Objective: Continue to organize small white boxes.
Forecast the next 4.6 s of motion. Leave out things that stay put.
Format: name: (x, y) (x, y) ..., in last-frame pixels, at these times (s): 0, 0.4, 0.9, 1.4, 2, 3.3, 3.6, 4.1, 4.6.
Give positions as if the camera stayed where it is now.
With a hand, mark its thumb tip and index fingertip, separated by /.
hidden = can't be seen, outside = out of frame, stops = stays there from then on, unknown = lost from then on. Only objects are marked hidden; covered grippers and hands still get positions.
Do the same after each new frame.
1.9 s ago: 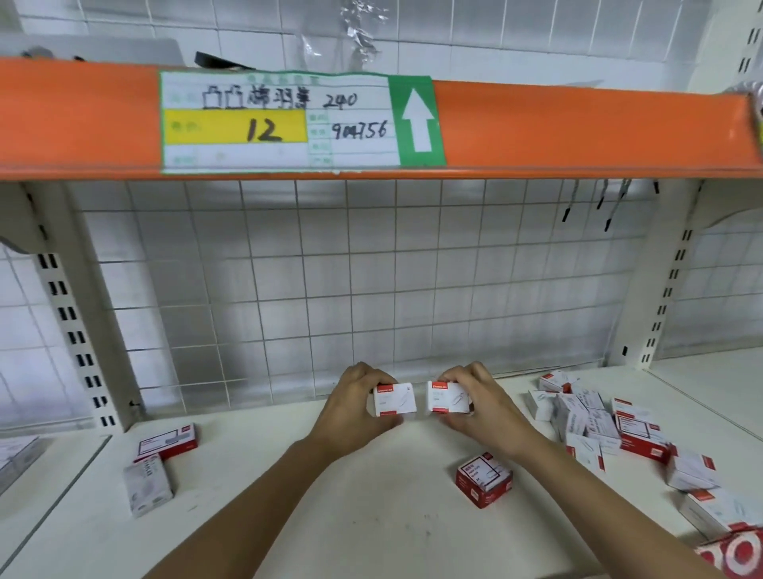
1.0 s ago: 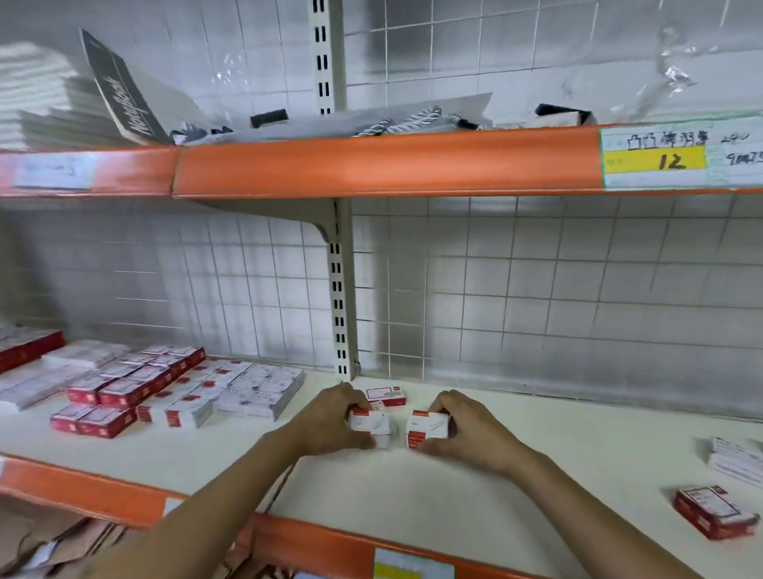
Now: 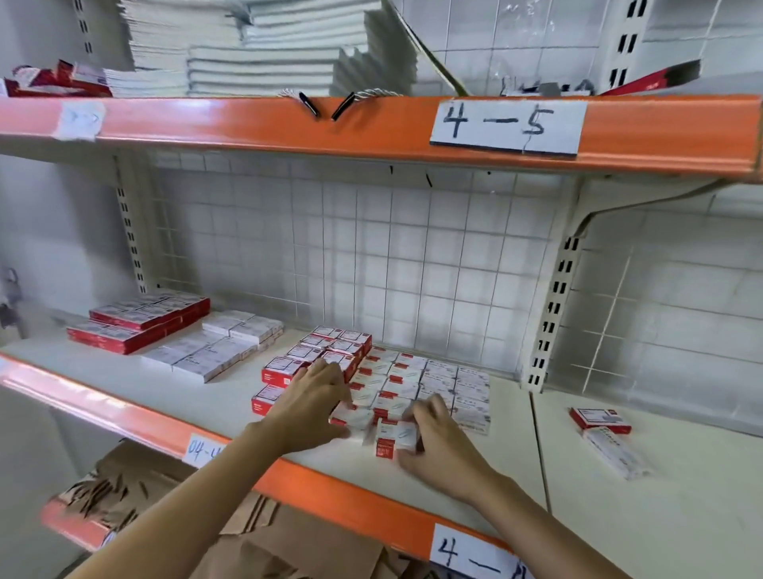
small white box with red corner: (353, 420) (373, 415) (341, 417) stops
left hand: (360, 425)/(359, 396) (385, 406)/(391, 395) (638, 463)/(638, 465) outside outside outside outside outside outside
right hand: (392, 442)/(397, 411) (395, 430)/(397, 402) (692, 502)/(670, 476) outside outside outside outside outside outside

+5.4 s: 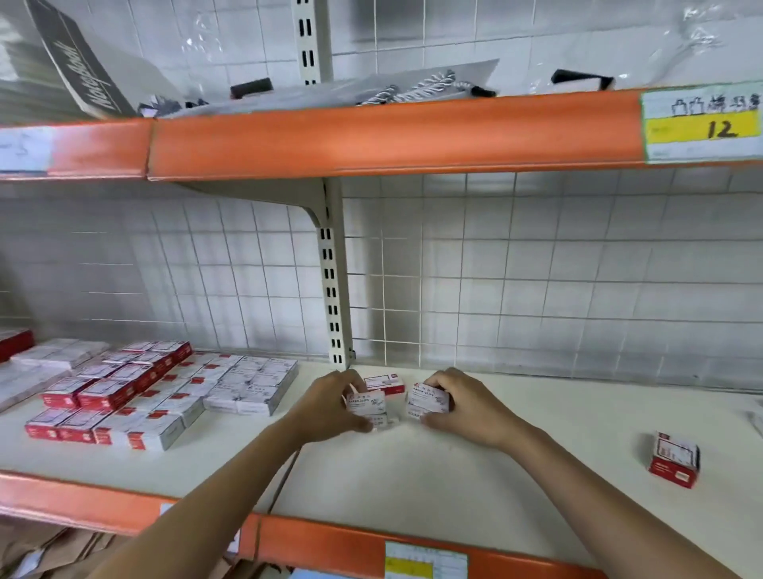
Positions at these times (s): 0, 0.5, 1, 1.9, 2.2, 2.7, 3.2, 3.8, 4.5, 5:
small white printed box: (367, 407) (226, 413) (213, 410) hidden hidden hidden hidden hidden (209, 412) (209, 412)
small white printed box: (427, 401) (265, 412) (239, 416) hidden hidden hidden hidden hidden (244, 417) (244, 417)
small white box with red corner: outside outside outside outside outside outside outside outside (420, 422) (200, 403)
small white box with red corner: outside outside outside outside outside outside outside outside (479, 426) (268, 417)
left hand: (371, 426)/(363, 395) (226, 423)/(228, 392) (221, 413)/(227, 390) (544, 449)/(546, 438) (675, 470)/(673, 455) outside outside outside (416, 433)/(413, 402) (202, 417)/(203, 388)
right hand: (419, 414)/(420, 390) (251, 427)/(263, 393) (239, 421)/(249, 397) (605, 475)/(595, 448) outside outside outside outside (466, 438)/(463, 408) (262, 428)/(268, 392)

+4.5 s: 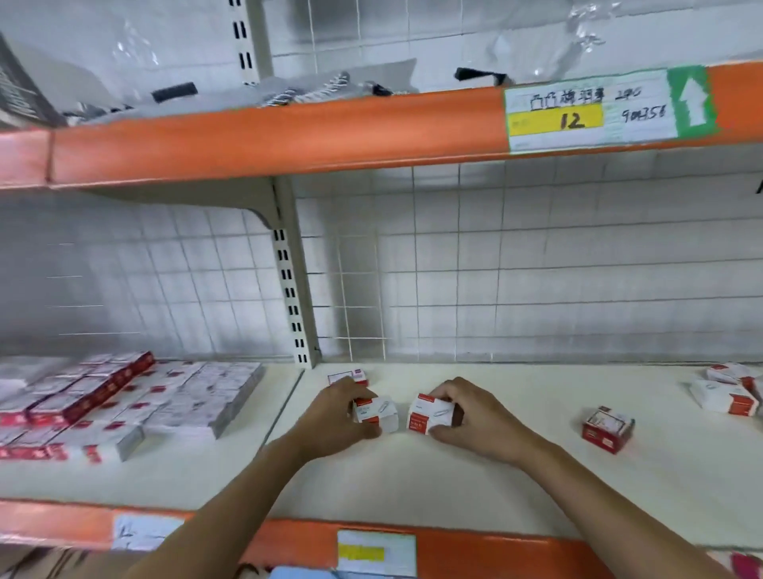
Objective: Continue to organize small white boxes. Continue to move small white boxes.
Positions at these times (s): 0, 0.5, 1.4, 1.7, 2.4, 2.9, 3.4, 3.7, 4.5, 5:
small white box with red corner: (376, 413) (159, 411) (152, 364) (162, 363) (155, 362) stops
small white box with red corner: (430, 413) (222, 419) (180, 370) (189, 361) (179, 362) stops
small white printed box: outside outside outside outside outside outside outside outside (696, 419) (665, 427)
small white printed box: outside outside outside outside outside outside outside outside outside (717, 449)
left hand: (373, 424)/(371, 395) (159, 425)/(160, 396) (154, 363)/(163, 340) (158, 362)/(173, 346) (263, 368)/(274, 362) (430, 405)/(437, 398) (654, 437)/(622, 393) (712, 436)/(694, 403) (693, 432)/(677, 404) (663, 444)/(662, 417)
right hand: (419, 425)/(417, 397) (219, 431)/(225, 395) (186, 372)/(200, 349) (192, 365)/(207, 345) (285, 385)/(285, 370) (485, 429)/(481, 400) (747, 459)/(738, 429) outside outside/(760, 401) (734, 450)/(683, 411)

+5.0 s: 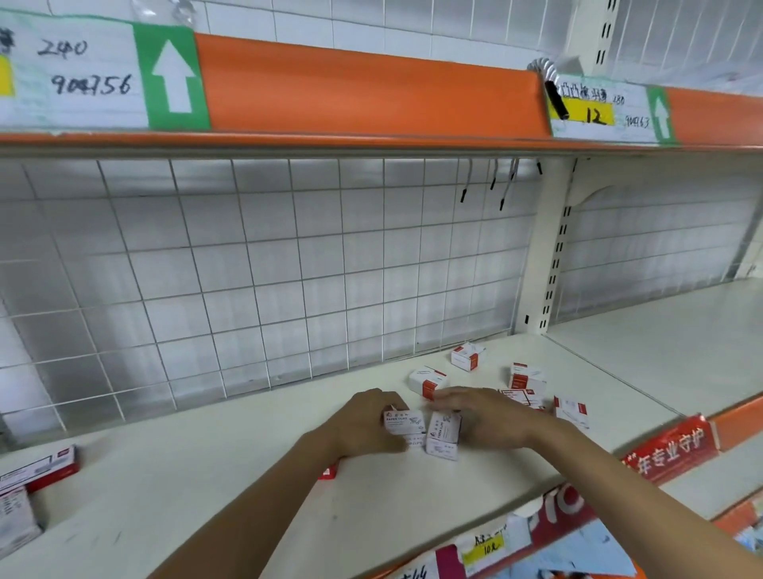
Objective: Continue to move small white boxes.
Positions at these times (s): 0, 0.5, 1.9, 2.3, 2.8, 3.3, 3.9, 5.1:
small white printed box: (404, 425) (382, 413) outside outside outside outside stops
small white printed box: (444, 432) (437, 423) outside outside outside outside stops
left hand: (406, 441)/(407, 413) (390, 427)/(389, 394) outside outside outside outside (248, 470)/(254, 447) (445, 383)/(421, 364)
right hand: (455, 429)/(423, 401) (435, 442)/(451, 419) outside outside outside outside (302, 464)/(297, 437) (536, 399)/(534, 379)

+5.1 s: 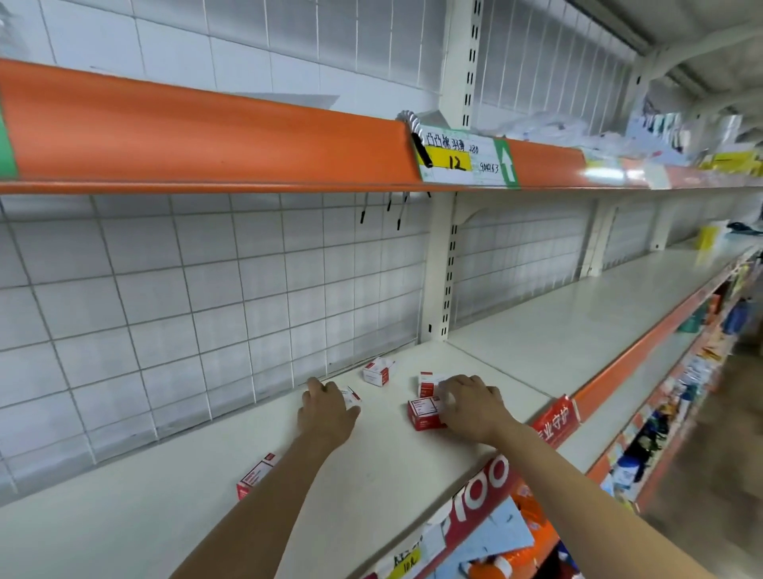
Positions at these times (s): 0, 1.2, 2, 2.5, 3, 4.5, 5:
small white box with red corner: (348, 398) (295, 423) outside hidden hidden hidden hidden
small white box with red corner: (432, 384) (349, 419) outside hidden hidden hidden hidden
small red box with white label: (256, 476) (256, 476) (256, 476) (256, 476) (256, 476) (256, 476) (277, 473)
small red box with white label: (426, 413) (426, 413) (426, 413) (426, 413) (426, 413) (426, 413) (413, 436)
left hand: (359, 402)/(334, 386) (301, 431)/(297, 399) outside unknown
right hand: (442, 404)/(439, 385) (348, 430)/(344, 400) outside unknown

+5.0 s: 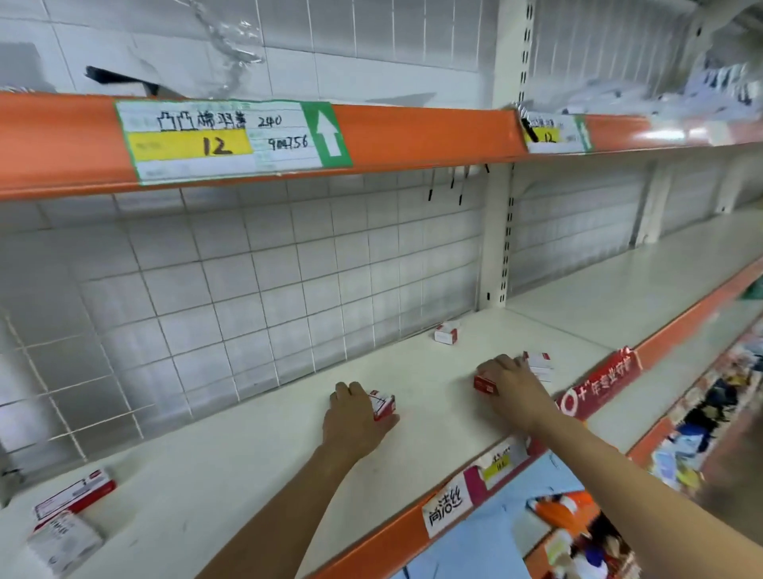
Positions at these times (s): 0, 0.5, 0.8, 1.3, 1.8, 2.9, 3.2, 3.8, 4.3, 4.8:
small red box with white label: (380, 405) (377, 407) (364, 400) (310, 418) (90, 490) outside outside hidden hidden hidden
small red box with white label: (486, 382) (472, 392) (436, 388) (361, 415) (116, 497) outside outside hidden hidden hidden
left hand: (396, 408)/(361, 390) (387, 422)/(382, 390) (374, 416)/(372, 384) (320, 434)/(313, 405) (106, 511)/(95, 469) outside outside unknown
right hand: (494, 388)/(478, 361) (470, 403)/(464, 374) (436, 399)/(419, 369) (358, 427)/(354, 397) (174, 486)/(168, 452) outside outside outside unknown

